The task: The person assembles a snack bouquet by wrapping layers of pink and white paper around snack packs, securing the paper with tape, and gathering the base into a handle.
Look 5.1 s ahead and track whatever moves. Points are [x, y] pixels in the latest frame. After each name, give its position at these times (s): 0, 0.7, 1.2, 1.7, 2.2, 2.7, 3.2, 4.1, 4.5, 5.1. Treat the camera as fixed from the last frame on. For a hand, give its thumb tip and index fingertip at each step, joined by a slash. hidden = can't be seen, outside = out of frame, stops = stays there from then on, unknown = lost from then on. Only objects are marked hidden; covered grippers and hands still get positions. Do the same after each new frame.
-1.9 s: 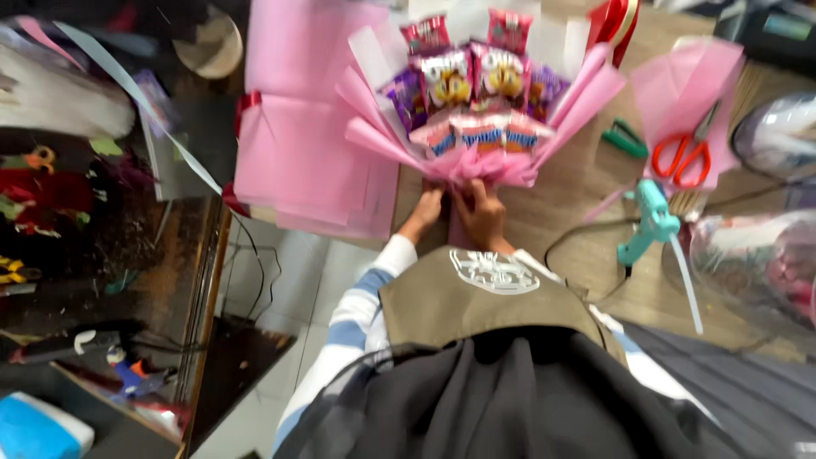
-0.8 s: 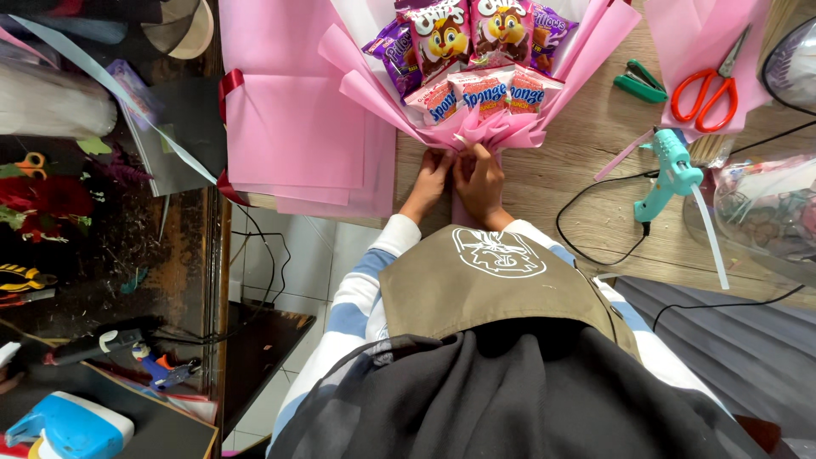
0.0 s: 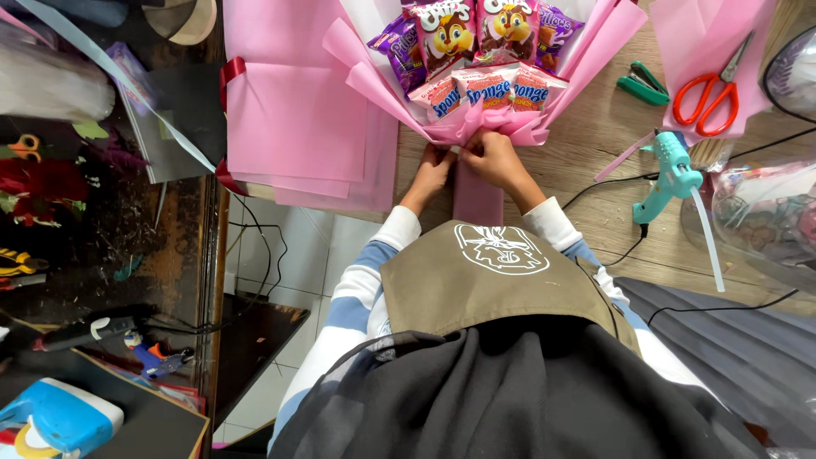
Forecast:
snack bouquet in pink and white wrap: [482, 74] [480, 75] [480, 74] [481, 74] [481, 72] [481, 74] [481, 75] [489, 58] [486, 35] outside
folded pink paper strip: [390, 101] [385, 101] [385, 102] [389, 100] [385, 109] [389, 92] [386, 92] [395, 66] [415, 25] outside
left hand: [464, 146]/[452, 136] [454, 149]/[453, 143] [461, 144]/[452, 135] [459, 142]/[448, 138] [445, 136]/[449, 136] [442, 133]/[460, 147] [430, 127]/[454, 148] [431, 118]/[448, 131] [436, 86]/[451, 117] [514, 84]/[494, 65]
right hand: [459, 161]/[463, 157] [451, 155]/[462, 152] [462, 152]/[465, 149] [462, 150]/[469, 149] [465, 152]/[471, 150] [469, 153]/[478, 149] [457, 158]/[469, 151] [467, 146]/[498, 147] [480, 101]/[499, 97] [515, 93]/[492, 105]

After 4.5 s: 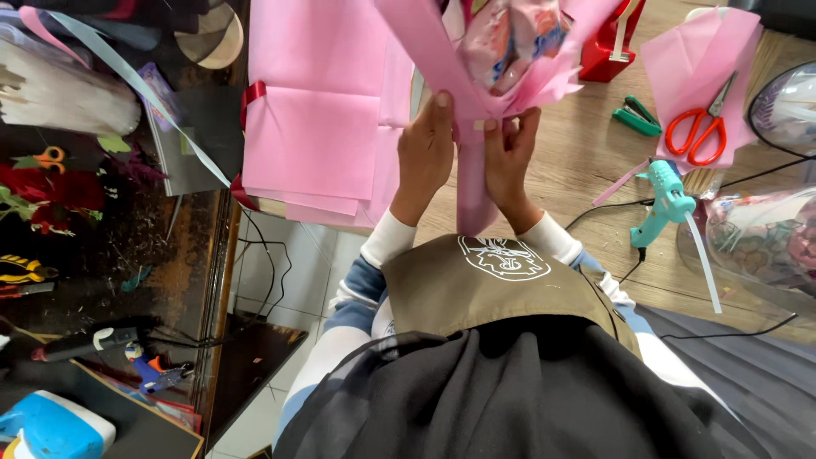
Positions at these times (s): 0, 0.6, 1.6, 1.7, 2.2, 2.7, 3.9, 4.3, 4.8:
snack bouquet in pink and white wrap: [491, 61] [513, 32] [508, 57] [507, 54] [501, 56] [494, 57] [497, 8] [498, 10] [492, 12]
folded pink paper strip: [427, 51] [575, 32] [576, 52] hidden hidden hidden hidden hidden hidden
small piece of tape: hidden hidden hidden hidden hidden hidden [639, 37] [646, 40] [637, 60]
left hand: [446, 104]/[458, 134] [515, 107]/[496, 90] [541, 111]/[497, 129] [539, 105]/[501, 127] [526, 122]/[472, 138] [518, 132]/[465, 134] [521, 85]/[470, 101] stops
right hand: [484, 119]/[501, 116] [516, 114]/[495, 124] [520, 125]/[496, 132] [527, 112]/[508, 127] [535, 119]/[524, 131] [519, 123]/[516, 134] [634, 44]/[633, 47] [643, 37]/[649, 46] [635, 55]/[643, 62]

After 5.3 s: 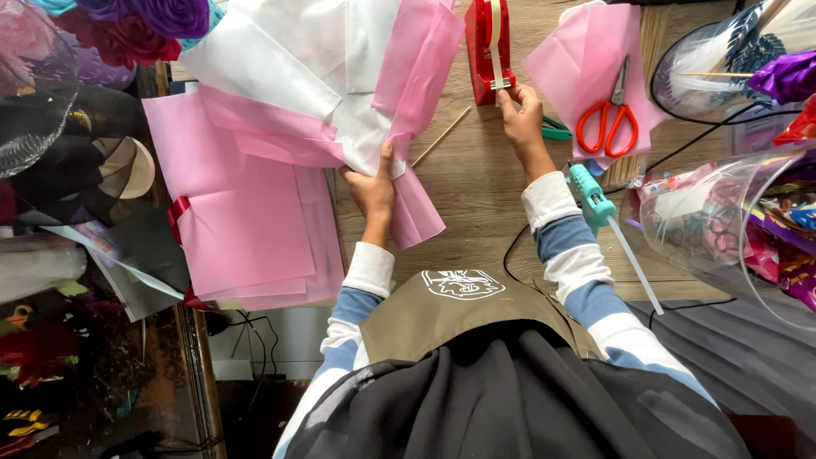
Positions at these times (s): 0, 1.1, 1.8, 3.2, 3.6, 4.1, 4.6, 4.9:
snack bouquet in pink and white wrap: [349, 92] [339, 116] [341, 124] [325, 154] [330, 157] [323, 150] [320, 149] [316, 147]
small piece of tape: [500, 89] [392, 148] [379, 159] [362, 189] [397, 172] [444, 148] [445, 125] [443, 110]
left hand: [392, 147]/[354, 165] [344, 191]/[350, 192] [354, 204]/[331, 196] [380, 218]/[367, 208] [379, 209]/[373, 211] [379, 211]/[370, 217] [374, 209]/[371, 208] [368, 208]/[373, 207]
right hand: [493, 85]/[495, 88] [389, 179]/[393, 151] [391, 190]/[384, 171] [377, 208]/[365, 192] [384, 201]/[384, 178] [401, 167]/[449, 146] [402, 142]/[447, 121] [415, 139]/[445, 112]

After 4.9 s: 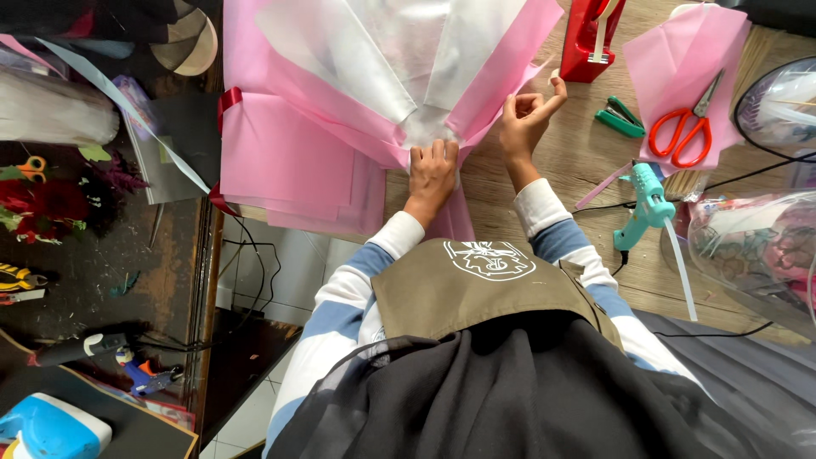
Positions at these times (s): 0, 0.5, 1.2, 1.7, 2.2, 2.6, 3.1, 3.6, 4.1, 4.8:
snack bouquet in pink and white wrap: [414, 79] [409, 81] [405, 84] [412, 94] [416, 92] [446, 85] [466, 38] [455, 40] [458, 83] [463, 89]
folded pink paper strip: [513, 102] [507, 80] [497, 77] [492, 95] [492, 105] [495, 118] [419, 102] [343, 87] [376, 149] [371, 148]
small piece of tape: [555, 77] [539, 58] [492, 79] [474, 98] [476, 132] [498, 141] [515, 95] [548, 107] [577, 118] [492, 133]
left hand: [445, 157]/[449, 157] [458, 147]/[452, 152] [475, 188]/[465, 168] [459, 199]/[454, 174] [446, 192]/[416, 176] [457, 190]/[420, 167] [476, 172]/[457, 138] [457, 186]/[455, 148] [480, 216]/[462, 175] [414, 176]/[387, 169]
right hand: [514, 99]/[556, 79] [501, 80]/[540, 61] [457, 136]/[492, 83] [455, 143]/[475, 104] [455, 162]/[477, 136] [465, 170]/[502, 148] [478, 139]/[521, 105] [491, 128]/[520, 119] [527, 107]/[584, 112] [469, 155]/[478, 138]

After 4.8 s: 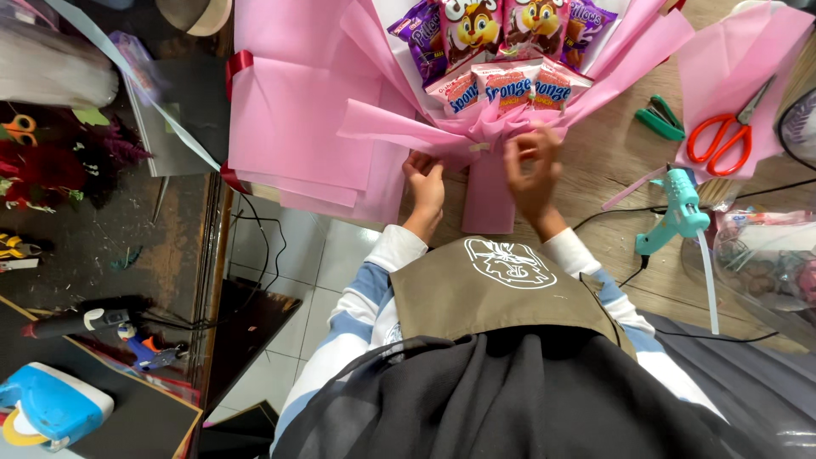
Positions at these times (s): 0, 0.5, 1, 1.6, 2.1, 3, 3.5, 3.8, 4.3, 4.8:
folded pink paper strip: [402, 131] [402, 125] [407, 101] [536, 134] [563, 142] [553, 158] [661, 152] [652, 131] [642, 134] [642, 134]
small piece of tape: [542, 130] [477, 136] [473, 164] [685, 141] hidden hidden hidden hidden hidden hidden
left hand: [446, 165]/[416, 155] [477, 146]/[469, 156] [465, 152]/[460, 164] [542, 207]/[532, 207] [567, 213]/[556, 213] [558, 226]/[567, 229] [582, 214]/[603, 205] [546, 212]/[557, 205] [493, 173]/[444, 156] [512, 174]/[449, 150]
right hand: [513, 151]/[528, 135] [481, 156]/[479, 139] [478, 175]/[469, 169] [636, 152]/[682, 142] [638, 161]/[687, 135] [655, 142]/[686, 133] [656, 185]/[692, 170] [661, 157]/[720, 136] [530, 160]/[533, 150] [531, 157]/[531, 154]

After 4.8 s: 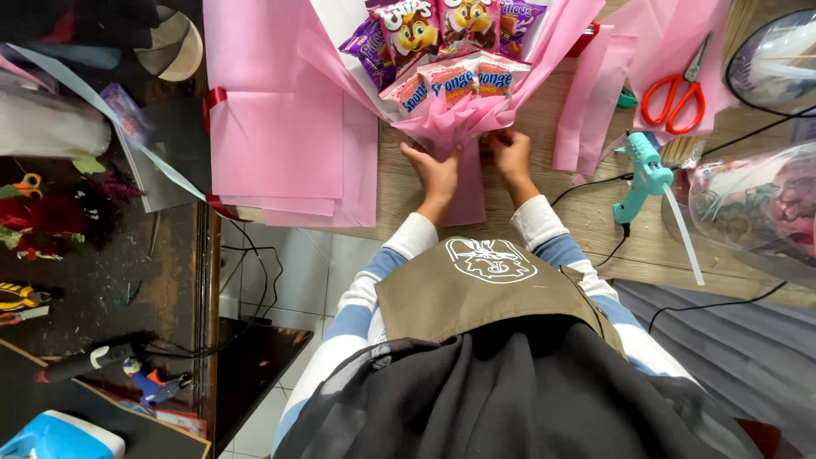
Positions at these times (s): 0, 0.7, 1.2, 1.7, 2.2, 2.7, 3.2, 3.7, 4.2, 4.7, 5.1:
snack bouquet in pink and white wrap: [446, 70] [445, 68] [445, 61] [443, 67] [436, 65] [482, 34] [451, 37] [413, 61] [401, 64] [399, 63] [391, 65]
folded pink paper strip: [592, 102] [592, 102] [592, 102] [592, 102] [592, 102] [592, 102] [592, 102] [592, 102] [595, 88] [565, 62] [494, 56]
left hand: [463, 151]/[401, 139] [480, 136]/[433, 129] [469, 140]/[419, 138] [452, 155]/[420, 137] [450, 159]/[419, 145] [488, 130]/[473, 96] [456, 161]/[435, 132] [430, 170]/[406, 143] [422, 172]/[396, 155] [456, 179]/[452, 155] [454, 133]/[435, 130]
right hand: [479, 134]/[480, 131] [479, 131]/[478, 131] [483, 127]/[483, 129] [467, 152]/[472, 133] [446, 166]/[450, 148] [476, 162]/[527, 102] [444, 171]/[451, 141] [434, 193]/[452, 148] [561, 119]/[593, 86] [573, 120]/[588, 75] [495, 96]/[508, 64]

